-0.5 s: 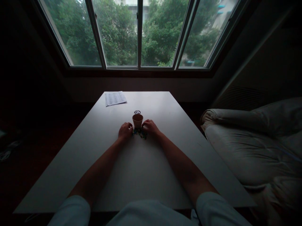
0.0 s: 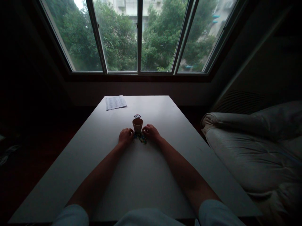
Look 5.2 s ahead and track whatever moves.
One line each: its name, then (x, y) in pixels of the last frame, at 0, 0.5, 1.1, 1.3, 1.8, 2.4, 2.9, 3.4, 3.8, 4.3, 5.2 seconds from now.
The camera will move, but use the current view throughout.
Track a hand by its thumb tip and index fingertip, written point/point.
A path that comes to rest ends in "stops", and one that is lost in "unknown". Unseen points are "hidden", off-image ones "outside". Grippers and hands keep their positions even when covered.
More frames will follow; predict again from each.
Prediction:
right hand: (144, 132)/(143, 131) (145, 133)/(143, 132) (145, 131)/(144, 132) (145, 131)/(144, 132) (144, 132)/(144, 132) (144, 130)/(143, 132) (144, 129)/(144, 130) (144, 132)/(143, 133) (145, 129)/(144, 129) (147, 127)/(145, 126) (149, 126)/(145, 126)

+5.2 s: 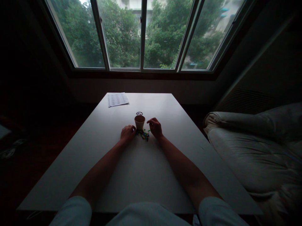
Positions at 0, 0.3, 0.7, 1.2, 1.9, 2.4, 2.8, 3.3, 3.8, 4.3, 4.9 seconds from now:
right hand: (151, 124)/(147, 123) (151, 123)/(147, 122) (147, 123)/(145, 117) (148, 122)/(146, 117) (145, 130)/(145, 129) (146, 129)/(146, 129) (146, 127)/(147, 127) (147, 125)/(147, 126) (148, 124)/(147, 125) stops

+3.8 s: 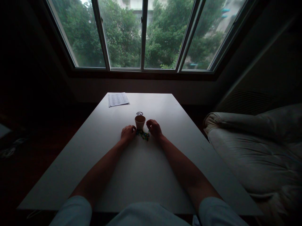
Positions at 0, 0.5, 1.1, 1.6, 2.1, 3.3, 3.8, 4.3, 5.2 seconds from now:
small colored pushpin: (149, 131) (149, 131) (149, 131) (149, 131) (149, 131) (149, 129) (144, 116) (143, 117) hidden
right hand: (148, 124)/(147, 125) (149, 123)/(147, 123) (148, 122)/(146, 123) (146, 123)/(143, 118) (150, 122)/(148, 121) (149, 126)/(149, 125) (147, 118)/(144, 118) (145, 119)/(142, 117) (150, 131)/(149, 130)

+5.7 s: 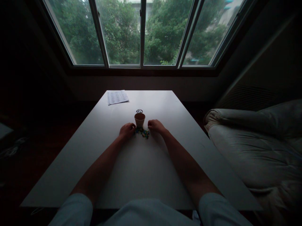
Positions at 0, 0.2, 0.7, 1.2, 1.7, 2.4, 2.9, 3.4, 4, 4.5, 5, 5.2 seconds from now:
small colored pushpin: (149, 128) (149, 127) (145, 115) hidden hidden hidden hidden hidden hidden hidden hidden hidden
small colored pushpin: hidden hidden hidden hidden hidden hidden hidden hidden (146, 127) (147, 126) (145, 116) (143, 114)
right hand: (150, 127)/(149, 126) (149, 125)/(149, 124) (147, 116)/(146, 116) (148, 115)/(147, 115) (150, 122)/(150, 122) (146, 136)/(146, 129) (147, 133)/(146, 130) (148, 131)/(147, 130) (149, 128)/(146, 127) (149, 127)/(146, 126) (147, 117)/(145, 115) (145, 117)/(143, 115)

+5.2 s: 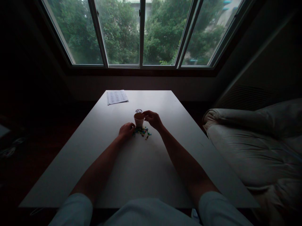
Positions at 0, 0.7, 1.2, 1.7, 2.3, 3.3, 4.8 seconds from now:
right hand: (144, 116)/(143, 114) (148, 126)/(146, 125) (148, 129)/(146, 127) (148, 128)/(146, 127) (150, 126)/(148, 125) (149, 127)/(147, 126) (148, 128)/(147, 126)

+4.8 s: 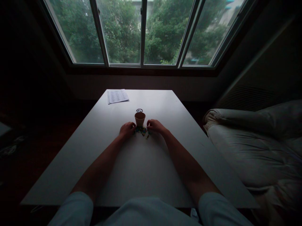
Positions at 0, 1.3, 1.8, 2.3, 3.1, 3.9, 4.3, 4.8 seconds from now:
small colored pushpin: hidden hidden hidden hidden (145, 127) (147, 122) (146, 114) (144, 115)
right hand: (148, 127)/(148, 126) (148, 126)/(147, 126) (147, 125)/(147, 125) (147, 126)/(146, 125) (146, 126)/(145, 126) (149, 121)/(148, 120) (147, 114)/(147, 114) (147, 117)/(145, 115)

